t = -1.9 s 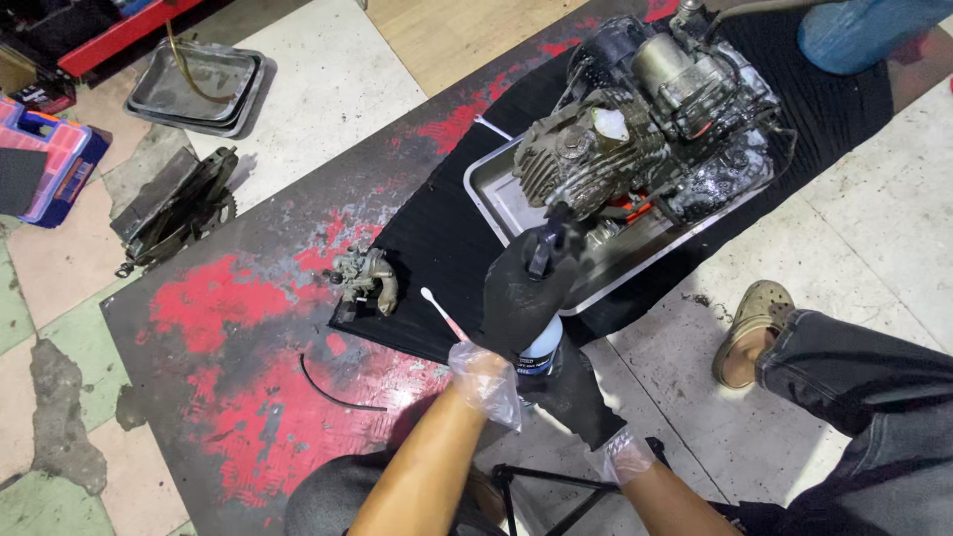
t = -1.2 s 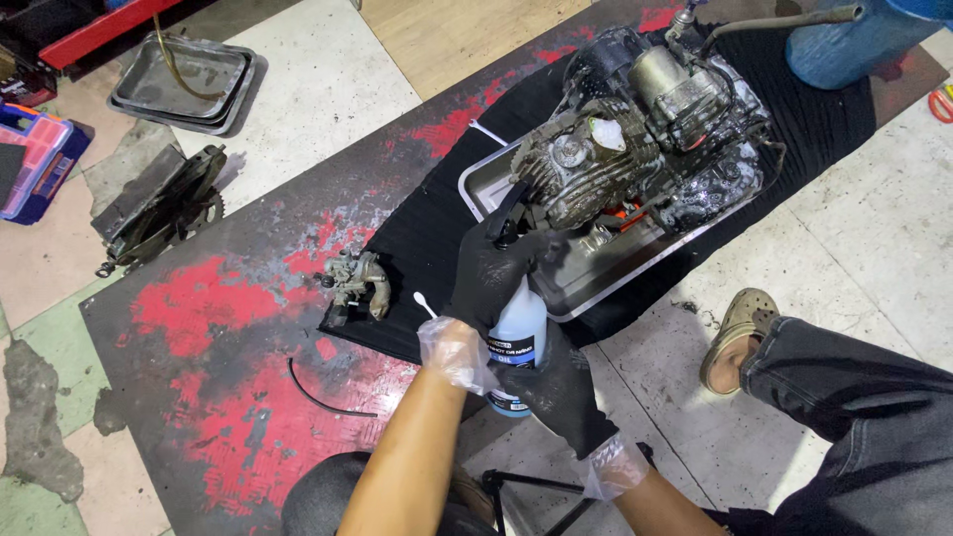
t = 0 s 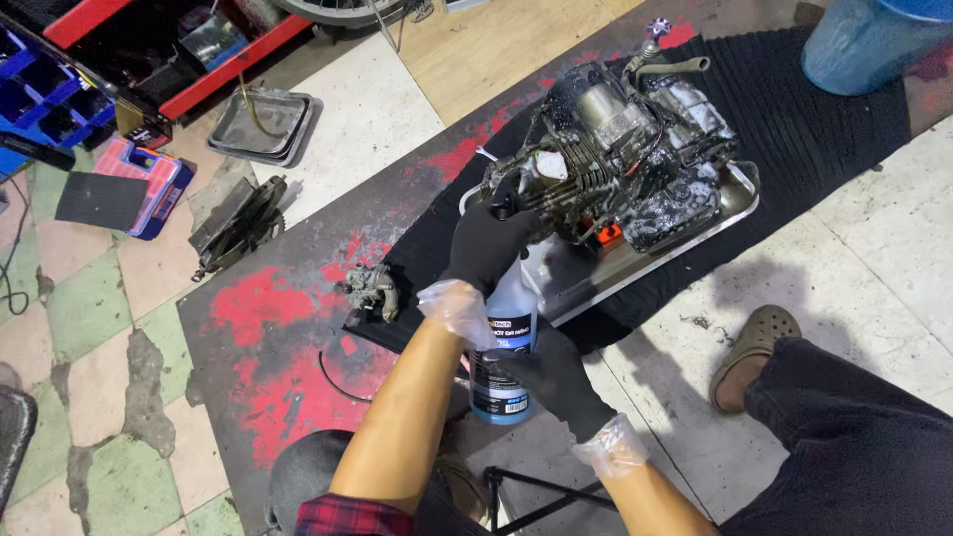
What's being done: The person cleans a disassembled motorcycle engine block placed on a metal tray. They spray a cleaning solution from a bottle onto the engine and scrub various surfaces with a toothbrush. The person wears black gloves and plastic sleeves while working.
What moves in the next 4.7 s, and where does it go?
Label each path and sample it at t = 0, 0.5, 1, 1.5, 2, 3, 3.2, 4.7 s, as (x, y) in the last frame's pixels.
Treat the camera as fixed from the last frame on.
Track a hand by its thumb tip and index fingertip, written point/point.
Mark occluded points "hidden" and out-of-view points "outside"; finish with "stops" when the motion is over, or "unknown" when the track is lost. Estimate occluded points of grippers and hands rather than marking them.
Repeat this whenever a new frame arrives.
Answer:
blue spray bottle with black trigger: (508, 328) (483, 374) (479, 378) (500, 368) (454, 349) (438, 316) (438, 317) (374, 237)
left hand: (533, 218)/(531, 214) (491, 295)/(490, 285) (478, 323)/(481, 294) (500, 313)/(501, 290) (459, 290)/(467, 278) (451, 249)/(457, 237) (459, 253)/(464, 233) (425, 187)/(446, 170)
right hand: (488, 361)/(500, 323) (468, 411)/(494, 352) (464, 415)/(499, 365) (480, 405)/(510, 363) (437, 379)/(467, 344) (418, 346)/(448, 321) (418, 343)/(451, 322) (345, 290)/(357, 274)

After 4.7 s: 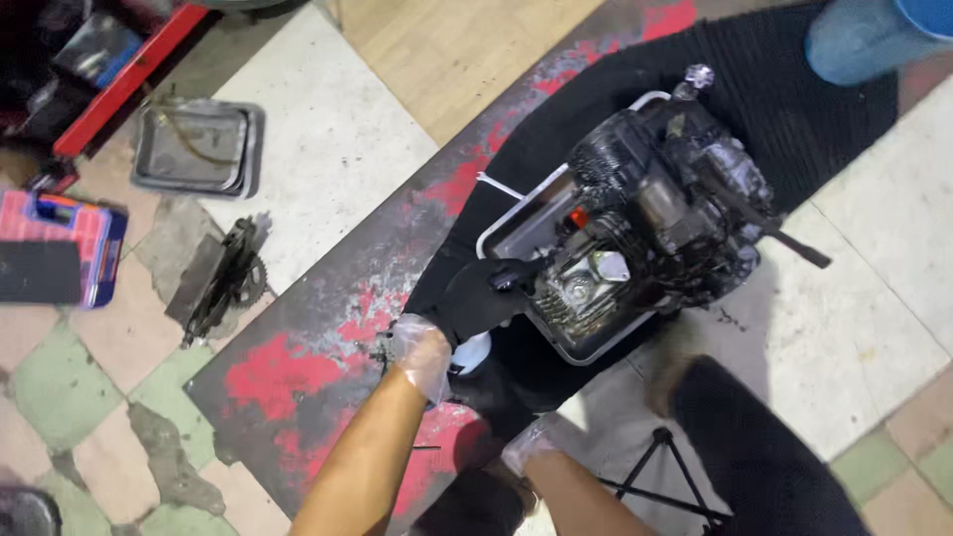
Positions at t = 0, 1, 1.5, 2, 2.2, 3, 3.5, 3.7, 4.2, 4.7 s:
blue spray bottle with black trigger: (471, 350) (473, 349) (487, 337) (632, 369) (728, 379) (883, 282) (861, 217) (871, 169) (843, 118) (824, 105)
left hand: (526, 308)/(538, 280) (556, 275)/(566, 254) (567, 264)/(572, 248) (691, 338)/(637, 293) (799, 395)/(708, 306) (910, 324)/(871, 326) (874, 249)/(845, 241) (896, 193)/(853, 201) (859, 123)/(823, 134) (841, 89)/(778, 117)
right hand: (449, 398)/(446, 369) (427, 383)/(433, 369) (431, 382)/(438, 362) (570, 430)/(566, 386) (700, 386)/(678, 355) (862, 210)/(824, 166) (780, 173)/(768, 168) (788, 136)/(756, 131) (773, 124)/(738, 119) (766, 123)/(746, 115)

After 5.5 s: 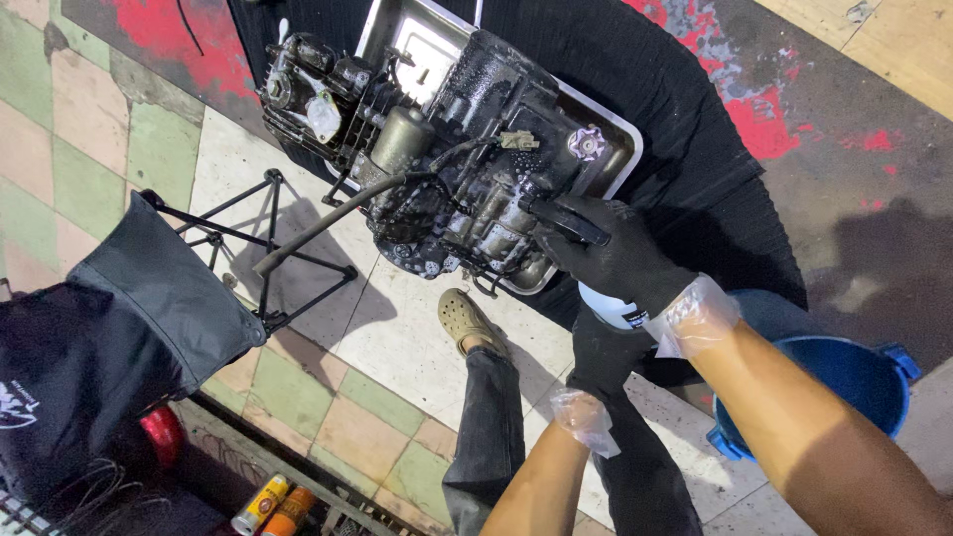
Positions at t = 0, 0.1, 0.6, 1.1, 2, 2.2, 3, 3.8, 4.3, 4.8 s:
blue spray bottle with black trigger: (610, 307) (613, 307) (608, 311) (611, 324) (616, 330) (626, 343) (622, 342) (583, 346) (538, 298) (517, 271)
left hand: (667, 322)/(623, 272) (668, 326)/(625, 279) (656, 329)/(619, 283) (655, 359)/(635, 298) (635, 377)/(634, 312) (643, 390)/(644, 328) (644, 378)/(624, 321) (598, 369)/(589, 337) (555, 323)/(541, 274) (542, 289)/(517, 245)
right hand: (544, 242)/(536, 209) (542, 242)/(535, 209) (541, 242)/(535, 211) (549, 238)/(556, 211) (582, 210)/(593, 192) (594, 237)/(598, 229) (600, 263)/(598, 258) (564, 285)/(562, 264) (513, 249)/(516, 227) (495, 233)/(490, 218)

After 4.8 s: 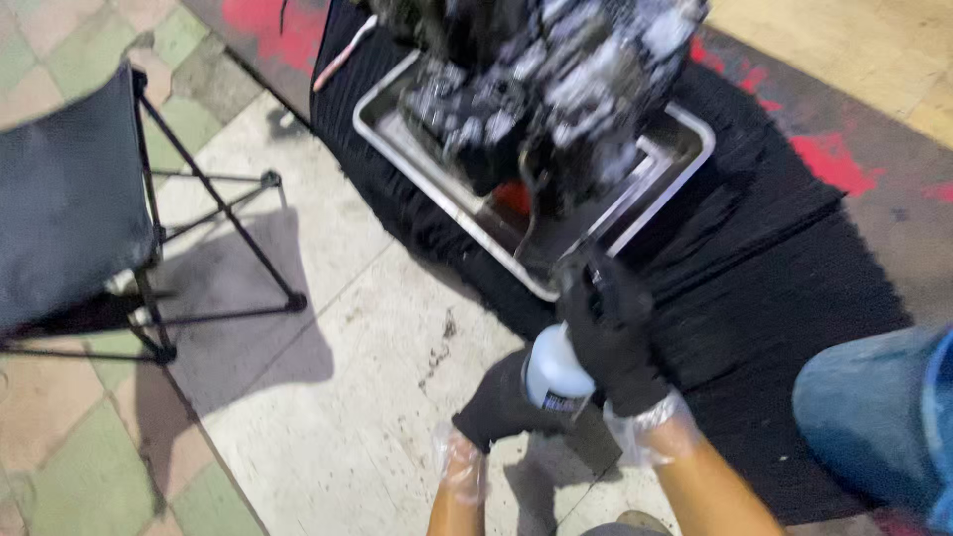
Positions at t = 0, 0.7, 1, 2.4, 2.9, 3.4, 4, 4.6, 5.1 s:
blue spray bottle with black trigger: (557, 369) (538, 314) (542, 314) (521, 304) (500, 278) (498, 265) (487, 252) (539, 280) (540, 276)
left hand: (567, 427)/(554, 356) (543, 367)/(578, 305) (562, 376)/(577, 307) (537, 351)/(557, 294) (524, 325)/(531, 258) (525, 313)/(531, 245) (518, 316)/(526, 227) (540, 344)/(568, 258) (547, 337)/(570, 254)
right hand: (572, 281)/(574, 261) (543, 211)/(567, 185) (540, 237)/(579, 202) (546, 231)/(562, 223) (510, 207)/(534, 185) (501, 183)/(524, 160) (491, 130)/(509, 111) (588, 175)/(610, 156) (585, 170)/(601, 149)

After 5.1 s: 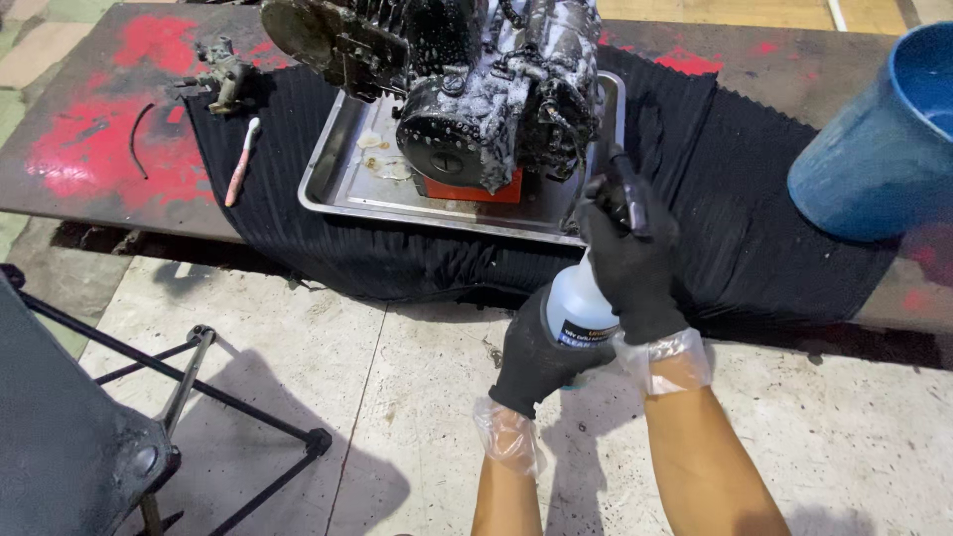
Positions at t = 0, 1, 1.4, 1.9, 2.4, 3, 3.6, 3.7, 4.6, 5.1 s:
blue spray bottle with black trigger: (582, 307) (450, 315) (448, 310) (439, 302) (443, 288) (469, 348) (505, 339) (505, 337) (560, 363) (568, 359)
left hand: (613, 354)/(578, 283) (490, 349)/(450, 289) (487, 340)/(462, 286) (446, 325)/(461, 280) (443, 314)/(468, 275) (473, 382)/(491, 333) (529, 378)/(505, 319) (531, 374)/(503, 315) (584, 403)/(556, 342) (592, 396)/(559, 335)
right hand: (587, 204)/(591, 185) (427, 225)/(431, 213) (411, 221)/(420, 210) (397, 236)/(443, 187) (414, 218)/(446, 210) (441, 279)/(472, 258) (503, 271)/(518, 253) (500, 265)/(513, 245) (563, 319)/(567, 315) (573, 317)/(575, 311)

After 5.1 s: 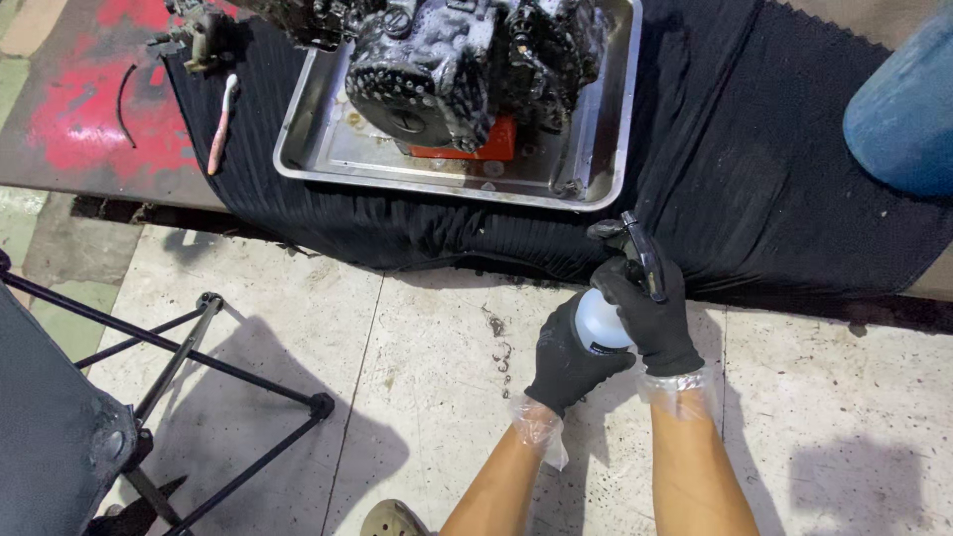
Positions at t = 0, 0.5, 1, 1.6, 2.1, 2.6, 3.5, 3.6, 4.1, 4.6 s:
blue spray bottle with black trigger: (602, 322) (600, 296) (572, 304) (551, 316) (518, 300) (397, 284) (235, 100) (242, 101) (288, 118) (297, 128)
pink and white toothbrush: (222, 125) (222, 125) (222, 125) (222, 125) (222, 125) (222, 125) (222, 125) (222, 125) (238, 97) outside
left hand: (630, 360)/(592, 295) (638, 334)/(605, 271) (619, 336)/(580, 276) (585, 356)/(562, 293) (544, 342)/(506, 254) (397, 290)/(409, 219) (251, 212)/(271, 198) (272, 219)/(281, 211) (291, 206)/(284, 214) (219, 112)/(220, 116)
right hand: (605, 276)/(608, 268) (599, 216)/(610, 172) (575, 210)/(581, 201) (533, 251)/(562, 199) (494, 189)/(520, 164) outside outside (154, 11)/outside (216, 59)/(271, 37) (8, 399)/(137, 388)

